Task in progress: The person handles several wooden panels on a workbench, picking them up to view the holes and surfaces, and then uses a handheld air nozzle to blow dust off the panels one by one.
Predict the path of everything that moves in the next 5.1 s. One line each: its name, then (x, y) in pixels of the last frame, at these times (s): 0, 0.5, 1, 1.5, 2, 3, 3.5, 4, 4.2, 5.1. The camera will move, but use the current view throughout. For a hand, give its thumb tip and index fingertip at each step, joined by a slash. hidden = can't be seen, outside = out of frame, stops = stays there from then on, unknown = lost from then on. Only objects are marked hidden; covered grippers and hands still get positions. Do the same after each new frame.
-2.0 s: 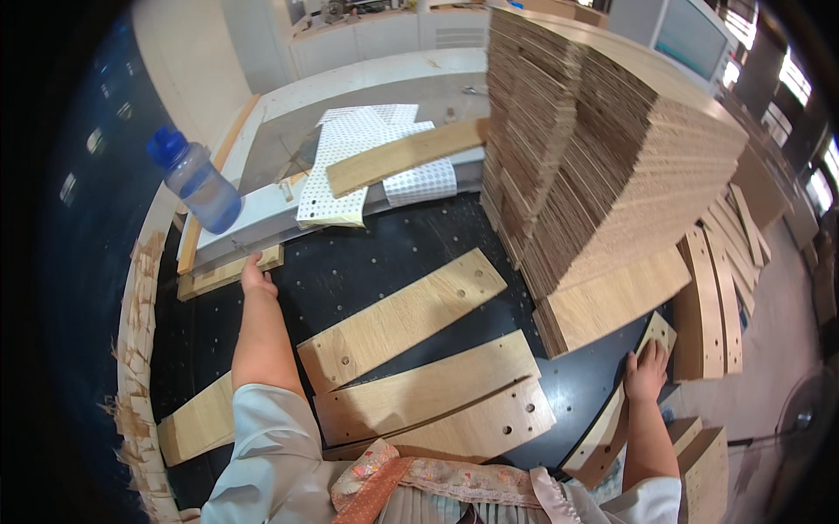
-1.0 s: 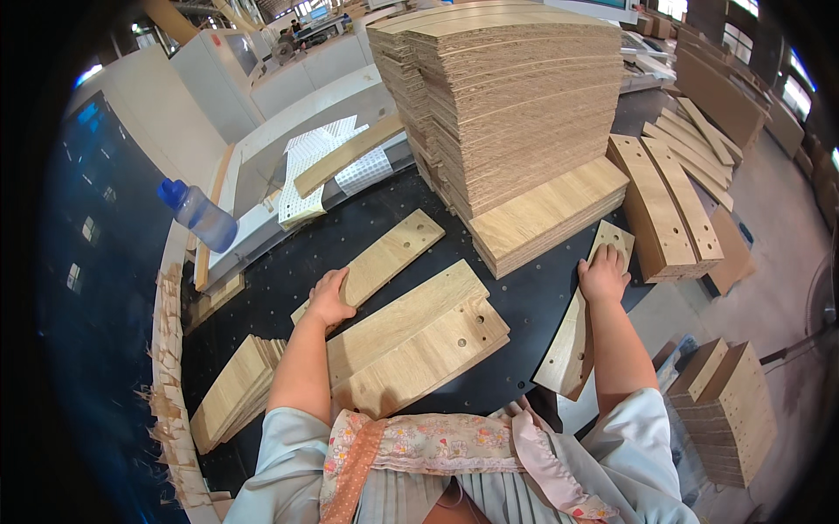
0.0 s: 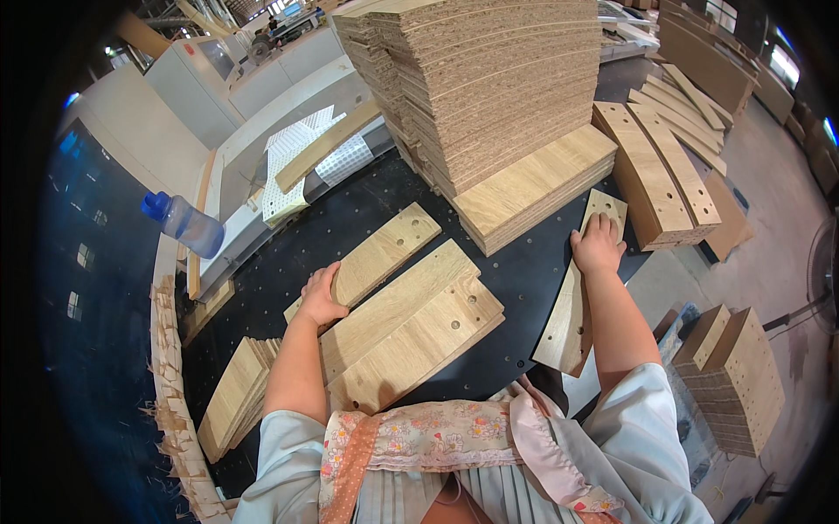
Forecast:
light wooden panel with drilled holes: (371, 261) (373, 264) (372, 265) (361, 275) stops
light wooden panel with drilled holes: (419, 343) (419, 343) (419, 343) (419, 343) (416, 342) (377, 317) (384, 339) (392, 345) (391, 349) (390, 351)
left hand: (345, 313)/(339, 263) (350, 311)/(342, 264) (355, 313)/(344, 264) (407, 395)/(398, 337) (402, 399)/(391, 341) (364, 385)/(339, 328) (377, 405)/(347, 354) (386, 419)/(355, 361) (382, 423)/(354, 363) (363, 420)/(334, 376)
right hand: (578, 235)/(598, 216) (580, 234)/(601, 216) (582, 232)/(602, 214) (579, 234)/(599, 216) (577, 233)/(597, 215) (576, 233)/(597, 215) (587, 231)/(604, 214) (599, 225)/(613, 216) (557, 272)/(561, 256) (503, 290)/(496, 273)

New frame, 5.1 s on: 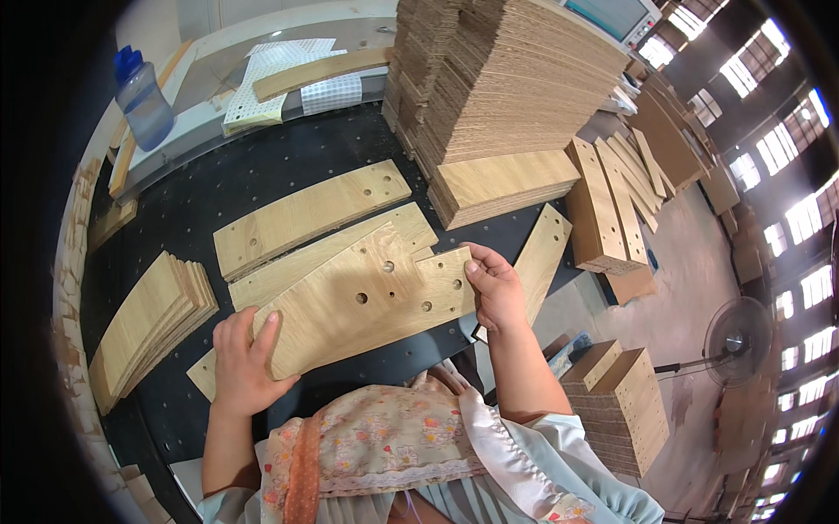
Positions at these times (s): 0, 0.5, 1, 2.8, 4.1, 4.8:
light wooden panel with drilled holes: (338, 301) (313, 267) (365, 348) (393, 297) (365, 300) (366, 303)
light wooden panel with drilled holes: (393, 312) (378, 314) (357, 294) (337, 295) (320, 305) (342, 305)
left hand: (289, 378)/(275, 317) (269, 365)/(235, 287) (357, 371)/(362, 334) (366, 332)/(373, 294) (280, 344)/(269, 315) (325, 338)/(314, 298)
right hand: (468, 264)/(463, 246) (481, 261)/(476, 247) (488, 251)/(479, 238) (508, 256)/(496, 240) (493, 247)/(493, 212) (483, 241)/(472, 226)

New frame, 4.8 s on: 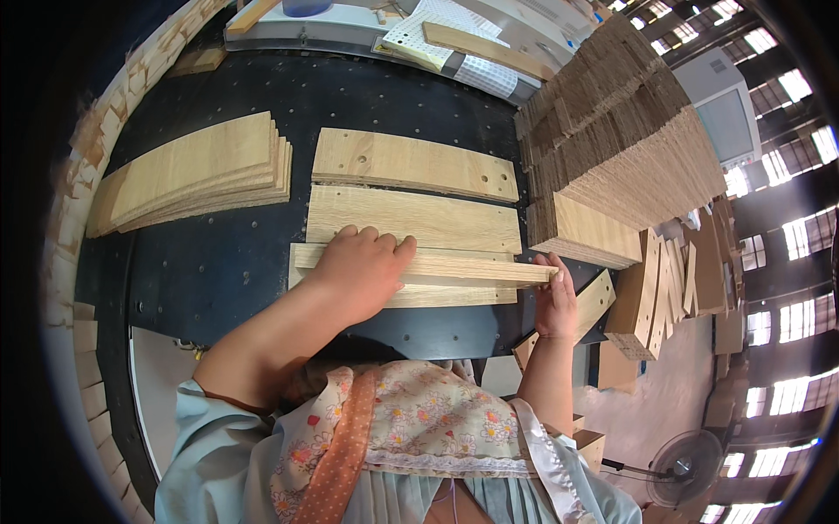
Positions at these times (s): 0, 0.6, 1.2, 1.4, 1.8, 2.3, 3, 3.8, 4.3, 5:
light wooden panel with drilled holes: (417, 165) (417, 165) (417, 165) (417, 165) (406, 165) (416, 164) (421, 136) (429, 160) (425, 195) (445, 198)
light wooden panel with drilled holes: (433, 272) (426, 272) (425, 272) (418, 272) (433, 272) (460, 268) (464, 270) (432, 271) stops
left hand: (391, 284)/(402, 242) (393, 280)/(399, 252) (395, 284)/(396, 261) (395, 279)/(393, 263) (407, 277)/(407, 265) (411, 271)/(411, 260) (410, 275)/(410, 264) (404, 268)/(404, 260) (403, 264)/(406, 237) (407, 275)/(402, 230)
right hand: (558, 272)/(552, 255) (556, 271)/(547, 256) (545, 264)/(555, 245) (469, 207)/(472, 165) (445, 200)/(431, 140) (454, 173)/(452, 150) (448, 156)/(444, 152) (472, 170)/(476, 156) (467, 195)/(469, 184) (495, 206)/(494, 194)

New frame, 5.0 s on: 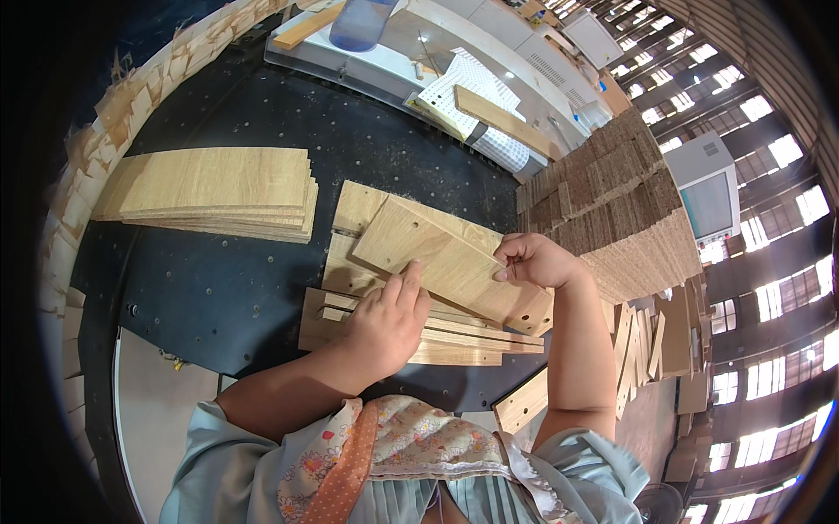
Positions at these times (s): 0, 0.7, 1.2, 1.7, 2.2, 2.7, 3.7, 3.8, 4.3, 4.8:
light wooden panel with drilled holes: (455, 267) (466, 266) (465, 281) (465, 277) (466, 282) (464, 274) (454, 275) (453, 279) (450, 271) (456, 234)
left hand: (412, 333)/(417, 294) (410, 337)/(424, 281) (413, 340)/(420, 280) (412, 342)/(423, 281) (412, 342)/(419, 278) (413, 340)/(415, 265) (408, 337)/(411, 268) (408, 338)/(410, 270) (408, 337)/(407, 280) (405, 339)/(398, 320)
right hand: (497, 280)/(497, 270) (508, 284)/(512, 271) (507, 299)/(509, 285) (509, 297)/(510, 282) (506, 298)/(509, 282) (502, 291)/(510, 277) (494, 299)/(498, 283) (493, 300)/(498, 285) (494, 289)/(501, 278) (491, 253)/(496, 245)

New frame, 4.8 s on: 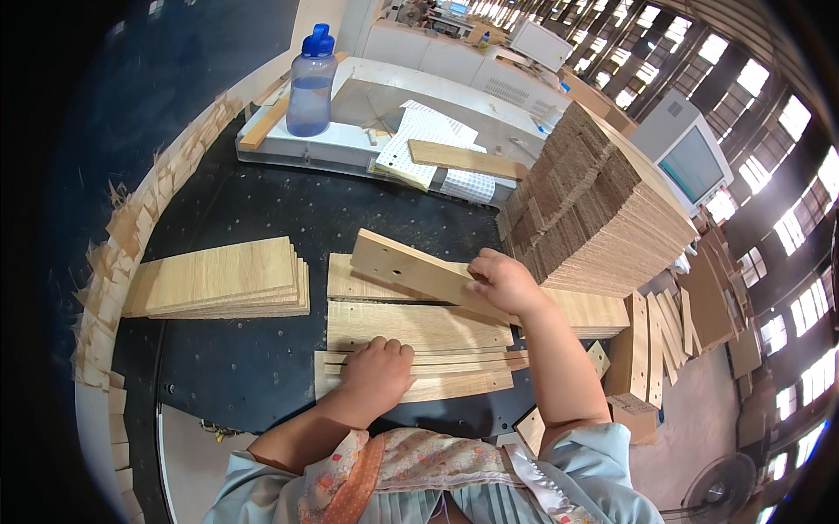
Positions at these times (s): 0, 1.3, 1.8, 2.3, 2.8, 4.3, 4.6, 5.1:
light wooden panel with drilled holes: (435, 278) (417, 281) (420, 327) (422, 322) (424, 318) (419, 321) (416, 313) (425, 303)
left hand: (411, 381)/(400, 364) (409, 380)/(406, 362) (412, 372)/(414, 345) (408, 379)/(411, 363) stops
right hand: (472, 286)/(475, 278) (456, 269)/(455, 271) (458, 314)/(456, 316) (464, 308)/(460, 309) (464, 302)/(462, 304) (435, 302)/(447, 305) (440, 297)/(453, 300) (458, 291)/(473, 298)

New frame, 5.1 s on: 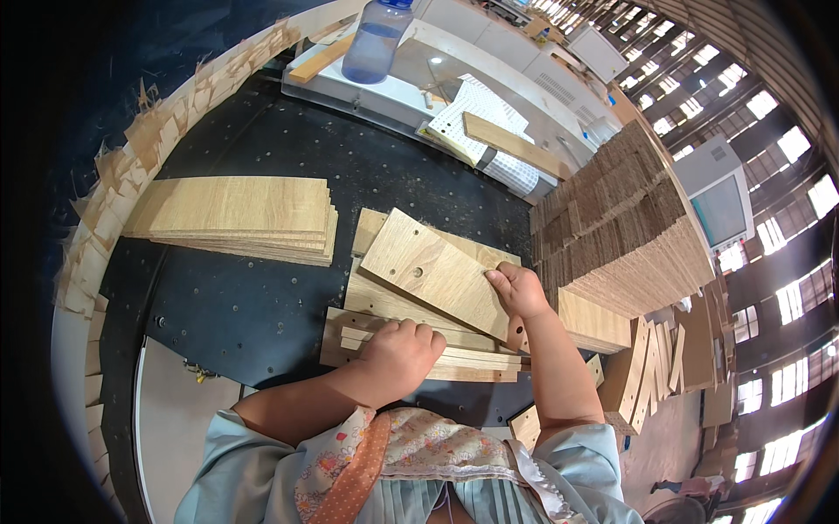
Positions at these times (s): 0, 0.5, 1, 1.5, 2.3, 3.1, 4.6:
light wooden panel with drilled holes: (448, 279) (446, 295) (440, 259) (458, 228) (444, 291) (489, 286) (459, 282)
light wooden panel with drilled holes: (446, 362) (447, 358) (447, 354) (424, 349) stops
light wooden panel with drilled holes: (448, 352) (450, 349) (450, 331) hidden hidden hidden hidden
air nozzle with yellow and metal body: (198, 372) (198, 372) (198, 372) (198, 372) (198, 372) (198, 372) (338, 287)
left hand: (425, 355)/(427, 344) (422, 352)/(428, 342) (431, 347)/(425, 334) (424, 317)/(423, 287) (345, 380)/(346, 380) (233, 394)/(222, 396) (321, 305)/(305, 293)
right hand: (485, 274)/(497, 284) (468, 280)/(483, 288) (480, 255)/(493, 265) (504, 236)/(514, 251) (467, 306)/(469, 299) (504, 292)/(514, 293) (475, 298)/(499, 293)

